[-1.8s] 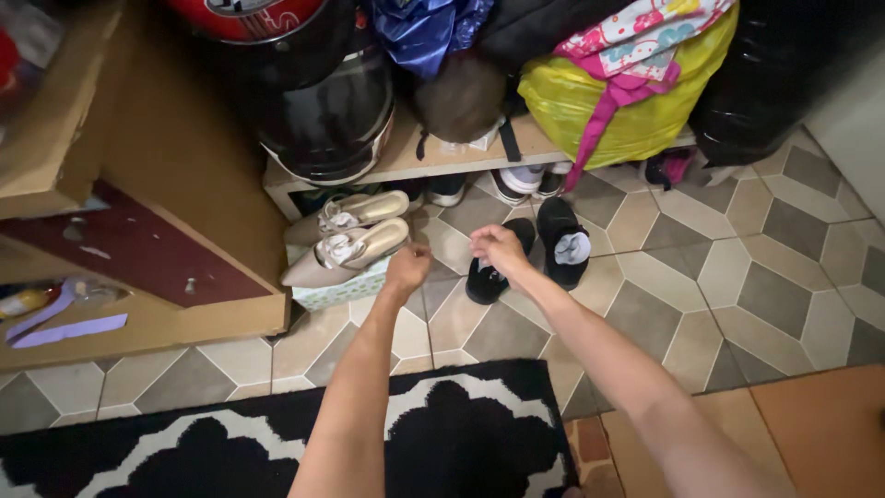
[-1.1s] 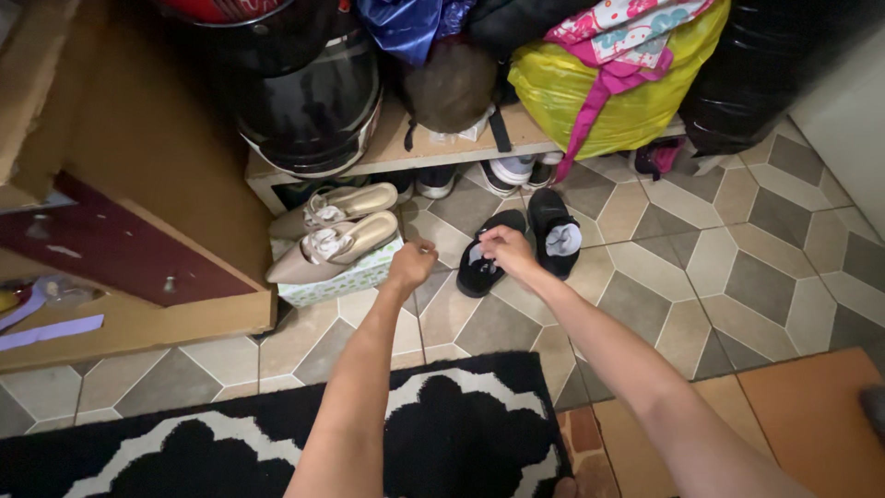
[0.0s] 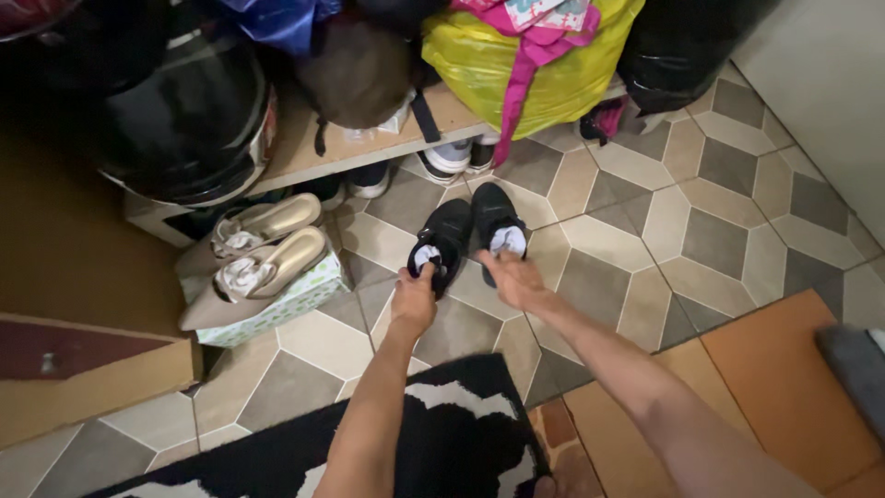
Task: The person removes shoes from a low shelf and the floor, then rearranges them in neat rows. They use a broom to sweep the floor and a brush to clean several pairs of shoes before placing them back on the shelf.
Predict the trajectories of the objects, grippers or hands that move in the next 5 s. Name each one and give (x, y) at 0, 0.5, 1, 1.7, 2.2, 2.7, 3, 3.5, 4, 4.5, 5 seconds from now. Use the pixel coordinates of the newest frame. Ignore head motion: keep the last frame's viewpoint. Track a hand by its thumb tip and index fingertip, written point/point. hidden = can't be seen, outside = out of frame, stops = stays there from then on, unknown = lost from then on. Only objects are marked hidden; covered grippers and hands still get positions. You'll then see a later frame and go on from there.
black strap shoe: (442, 245) (452, 244) (611, 277) (649, 296) stops
black strap shoe: (499, 228) (510, 242) (667, 298) (703, 337) stops
pair of beige mules: (256, 260) (256, 260) (256, 260) (256, 260) (256, 260) (237, 252) (242, 260) (318, 250) (372, 241) (485, 251) (571, 300)
green-patterned white shoebox: (277, 302) (277, 302) (277, 302) (277, 302) (277, 302) (277, 302) (277, 302) (253, 284) (282, 273) (302, 267) (302, 267)
left hand: (434, 299)/(432, 268) (451, 291)/(440, 257) (597, 324)/(596, 284) (541, 263)/(544, 230) (217, 284)/(206, 266) (199, 288)/(190, 274) (187, 305)/(171, 287) (217, 308)/(175, 303) (237, 309)/(222, 322) (391, 277)/(361, 240) (551, 332)/(549, 297)
right hand: (502, 282)/(482, 257) (459, 307)/(471, 270) (603, 314)/(627, 304) (548, 279)/(556, 260) (264, 280)/(251, 250) (236, 258)/(227, 247) (241, 262)/(235, 257) (334, 249)/(333, 245) (386, 247)/(387, 243) (492, 256)/(498, 256) (575, 303)/(581, 306)

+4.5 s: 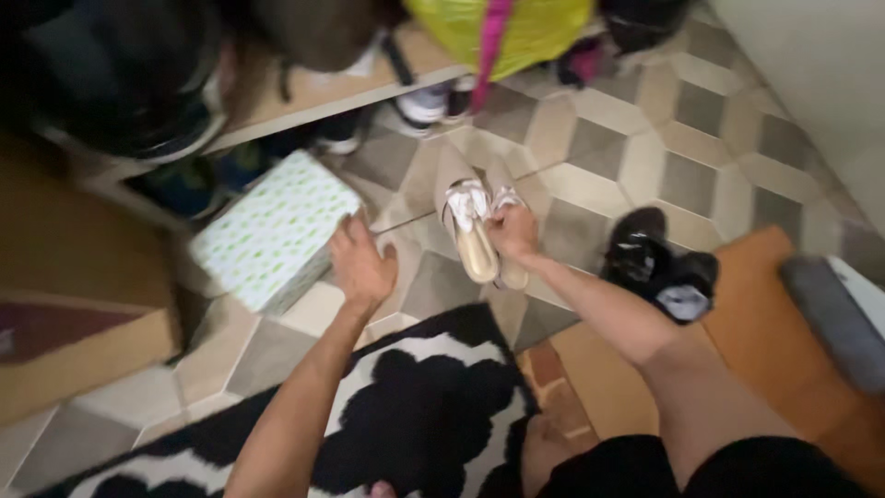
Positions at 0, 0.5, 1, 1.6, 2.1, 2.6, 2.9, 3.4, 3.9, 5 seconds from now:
pair of beige mules: (481, 217) (567, 263) (569, 275) stops
white sock: (466, 203) (466, 203) (551, 249) (550, 257) (518, 223) (535, 236) (550, 236) (548, 209) (662, 345) (691, 415)
white sock: (506, 199) (506, 199) (595, 249) (600, 256) (636, 224) (606, 249) (615, 268) (607, 225) (731, 350) (804, 421)
black and pale gray sock: (672, 258) (672, 258) (672, 258) (672, 258) (672, 258) (672, 258) (672, 258) (672, 258) (672, 258) (717, 183)
black and pale gray sock: (682, 300) (682, 300) (682, 300) (682, 300) (682, 300) (682, 300) (682, 300) (682, 300) (682, 300) (800, 277)
left hand: (391, 246)/(357, 208) (553, 295)/(550, 261) (554, 288)/(556, 269) (558, 265)/(557, 253) (519, 203)/(516, 193) (556, 191)/(564, 207) (590, 202)/(593, 207) (553, 184)/(550, 191) (628, 288)/(638, 280) (683, 200)/(686, 161)
right hand: (490, 221)/(496, 222) (572, 266)/(578, 269) (580, 265)/(587, 264) (602, 272)/(591, 257) (624, 191)/(632, 183) (587, 208)/(578, 198) (571, 220)/(569, 195) (608, 223)/(600, 208) (747, 346)/(735, 333) (837, 263)/(840, 257)

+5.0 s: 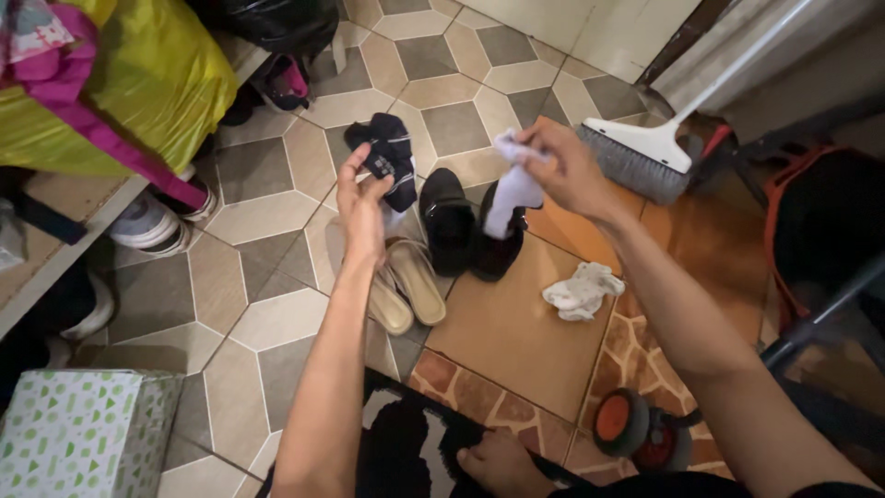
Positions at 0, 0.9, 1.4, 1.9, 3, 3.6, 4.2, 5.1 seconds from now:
green-patterned white shoebox: (83, 436) (83, 436) (83, 436) (68, 464) (270, 308) (334, 282) (341, 275) (341, 275)
black and pale gray sock: (386, 159) (638, 334) hidden hidden hidden hidden hidden hidden
black and pale gray sock: (513, 187) (642, 325) hidden hidden hidden hidden hidden hidden
pair of navy sneakers: (30, 338) (30, 338) (30, 338) (30, 338) (30, 338) (30, 338) (30, 338) (16, 349)
left hand: (388, 181)/(368, 144) (545, 296)/(543, 271) (31, 424)/outside outside (249, 357)/(224, 381) (342, 337)/(335, 345) outside outside
right hand: (524, 161)/(524, 154) (600, 246)/(622, 219) (211, 341)/(199, 306) (74, 419)/(84, 372) (309, 279)/(317, 250) (349, 225)/(363, 213) (94, 392)/(59, 368) outside

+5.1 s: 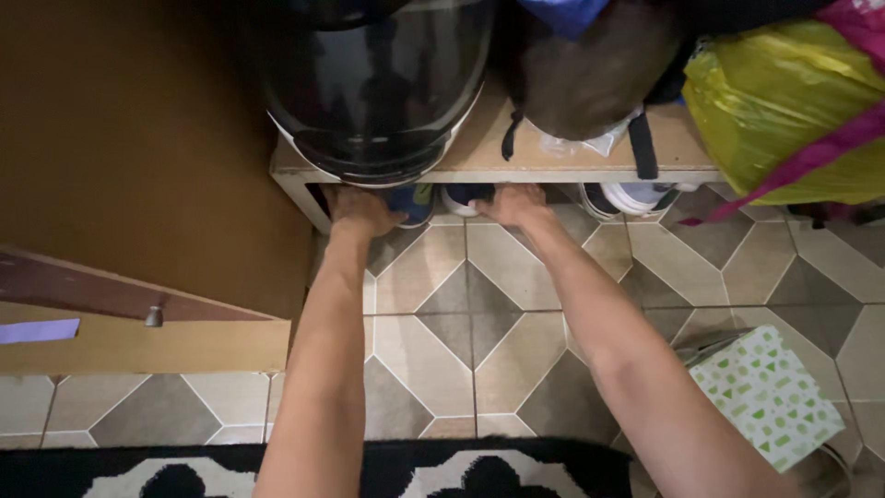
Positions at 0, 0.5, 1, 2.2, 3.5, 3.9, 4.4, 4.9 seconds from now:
pair of neon green sneakers: (384, 205) (400, 243) (417, 305) (400, 350) stops
pair of navy sneakers: (491, 198) (520, 241) (554, 320) (561, 366) stops
light gray sneaker: (635, 196) (635, 196) (635, 196) (635, 196) (689, 202) (757, 277) (796, 446) (794, 450)
light gray sneaker: hidden hidden hidden hidden hidden (809, 271) (852, 442) (857, 451)
left hand: (407, 221)/(372, 174) (440, 274)/(426, 236) (458, 404)/(440, 353) (673, 351)/(668, 284) (745, 239)/(719, 225) (824, 333)/(778, 321) outside outside/(776, 479)
right hand: (473, 208)/(495, 171) (502, 287)/(514, 253) (545, 428)/(552, 381) (694, 317)/(724, 263) (737, 194)/(752, 180) (849, 316)/(865, 312) outside outside

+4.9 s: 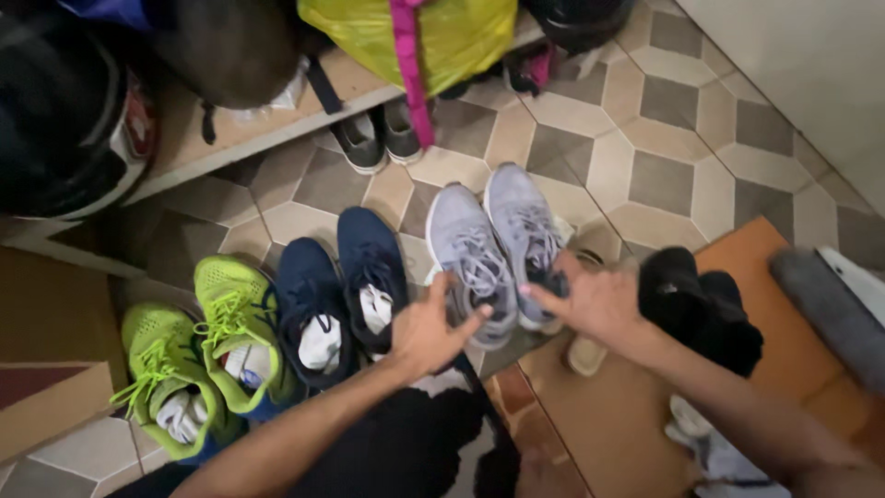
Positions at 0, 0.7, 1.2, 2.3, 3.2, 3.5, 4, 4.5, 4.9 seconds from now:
black canvas sneaker: (359, 141) (359, 141) (357, 145) (346, 173) (626, 196) (629, 184) (638, 185) stops
black canvas sneaker: (402, 131) (402, 131) (402, 135) (425, 159) (694, 207) (682, 199) (692, 199) stops
left hand: (482, 310)/(452, 283) (385, 175)/(354, 134) (381, 175)/(365, 156) (350, 193)/(321, 160) (636, 232)/(628, 204) (617, 235)/(628, 212) (592, 214)/(588, 183) (481, 187)/(471, 154) (479, 163)/(457, 133)
right hand: (528, 292)/(561, 272) (412, 167)/(412, 126) (407, 167)/(413, 149) (450, 171)/(459, 153) (675, 234)/(698, 222) (646, 247)/(660, 231) (624, 210)/(645, 197) (502, 171)/(507, 137) (501, 142)/(501, 100)

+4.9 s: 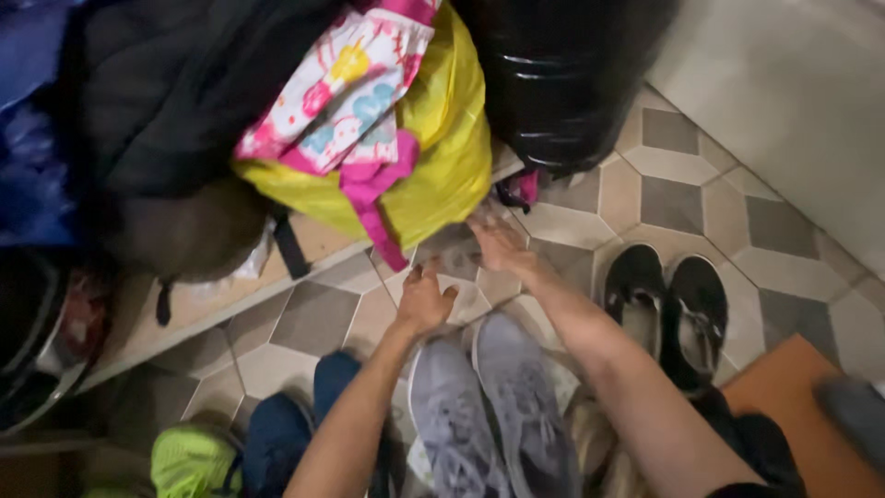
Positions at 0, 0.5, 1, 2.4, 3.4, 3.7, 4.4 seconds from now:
pair of white-strap sandals: hidden hidden (450, 262) (748, 360) (773, 356) stops
small black and pink shoe: (519, 190) (519, 190) (519, 190) (519, 190) (519, 190) (501, 190) (501, 197)
left hand: (454, 289)/(428, 257) (464, 269)/(442, 243) (466, 279)/(432, 250) (739, 432)/(749, 383) (541, 279)/(525, 242) (502, 264)/(487, 225) (509, 249)/(496, 208)
right hand: (477, 260)/(473, 216) (432, 189)/(433, 163) (457, 241)/(458, 220) (788, 372)/(807, 367) (544, 242)/(569, 207) (501, 197)/(521, 170) (505, 176)/(499, 156)

